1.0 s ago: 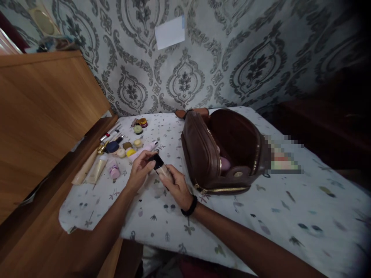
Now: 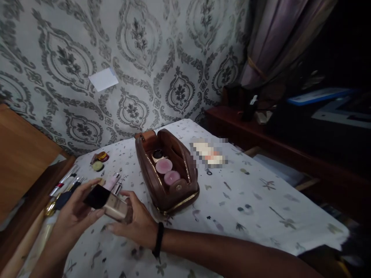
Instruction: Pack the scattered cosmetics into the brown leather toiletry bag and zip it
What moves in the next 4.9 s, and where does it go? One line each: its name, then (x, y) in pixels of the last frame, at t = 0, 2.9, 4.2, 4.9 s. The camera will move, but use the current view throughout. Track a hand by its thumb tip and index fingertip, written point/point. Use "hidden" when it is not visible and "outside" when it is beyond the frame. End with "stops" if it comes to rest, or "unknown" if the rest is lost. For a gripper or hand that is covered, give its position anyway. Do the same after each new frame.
foundation bottle with black cap: (108, 203) (180, 178) (184, 173) (182, 171)
left hand: (105, 202)/(98, 180) (175, 179)/(179, 175) (181, 178)/(181, 172) (183, 181)/(179, 173)
right hand: (107, 233)/(117, 200) outside outside outside/(129, 274)

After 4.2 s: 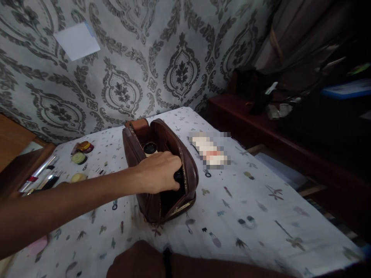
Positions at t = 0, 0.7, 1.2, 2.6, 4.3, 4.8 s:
left hand: (175, 184)/(175, 176) (177, 191)/(172, 177) (175, 186)/(170, 175) (174, 192)/(176, 176) (74, 274)/(97, 262) (73, 206)/(79, 193)

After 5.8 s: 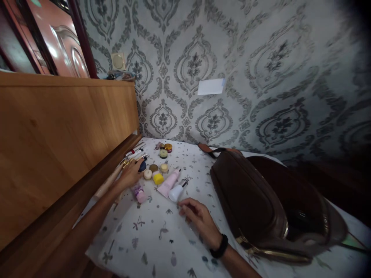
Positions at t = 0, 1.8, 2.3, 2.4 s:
peach jar with navy lid: (141, 166) (348, 207) outside (348, 162)
left hand: (143, 171)/(144, 160) (251, 207)/(254, 191) (258, 211)/(292, 216) (256, 212)/(292, 216)
right hand: (181, 204)/(179, 206) outside/(313, 177) outside/(360, 152) (341, 167)/(332, 147)

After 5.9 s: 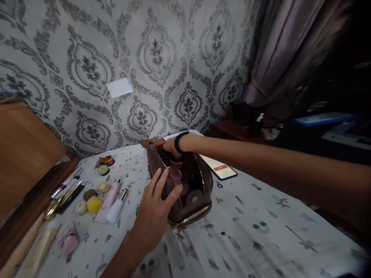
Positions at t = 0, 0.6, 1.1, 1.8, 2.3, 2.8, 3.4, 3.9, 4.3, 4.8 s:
small green jar with black lid: (103, 171) (103, 171) (103, 171) hidden hidden (99, 173) (95, 180) (102, 174) (121, 196) (125, 202)
left hand: (160, 199)/(179, 187) (125, 212)/(135, 196) (98, 205)/(99, 200) (112, 162)/(105, 157) (114, 167)/(107, 164) (103, 177)/(100, 169) (101, 180)/(100, 172) (104, 171)/(101, 173) (120, 194)/(120, 188) (123, 208)/(127, 188)
right hand: (156, 145)/(160, 143) (127, 268)/(122, 273) (102, 226)/(107, 227) (117, 211)/(115, 217) (117, 211)/(114, 219) (116, 214)/(113, 220) (116, 215)/(113, 221) (117, 213)/(114, 221) (124, 197)/(115, 212) (133, 192)/(120, 208)

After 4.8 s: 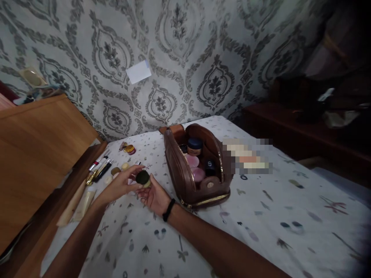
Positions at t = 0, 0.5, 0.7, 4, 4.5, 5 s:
small red jar with gold lid: (130, 150) (130, 150) (130, 150) (130, 150) (130, 150) (134, 157)
left hand: (142, 184)/(145, 168) (144, 182)/(145, 169) (143, 180)/(145, 168) (176, 124)/(179, 127) (131, 146)/(130, 146) unknown
right hand: (151, 173)/(140, 184) (149, 172)/(140, 180) (153, 171)/(140, 181) (146, 214)/(143, 221) (152, 195)/(147, 205) (154, 193)/(148, 201)

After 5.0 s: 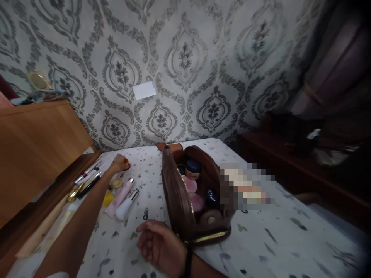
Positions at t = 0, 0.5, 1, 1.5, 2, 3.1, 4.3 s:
small red jar with gold lid: (130, 174) (134, 189) (140, 215) (140, 222) (139, 223) (140, 219) (140, 217)
right hand: (147, 223)/(139, 231) (143, 222)/(138, 216) (146, 207)/(136, 216) (145, 210)/(137, 222) (144, 211)/(137, 224) (143, 221)/(143, 213) (144, 212)/(138, 225)

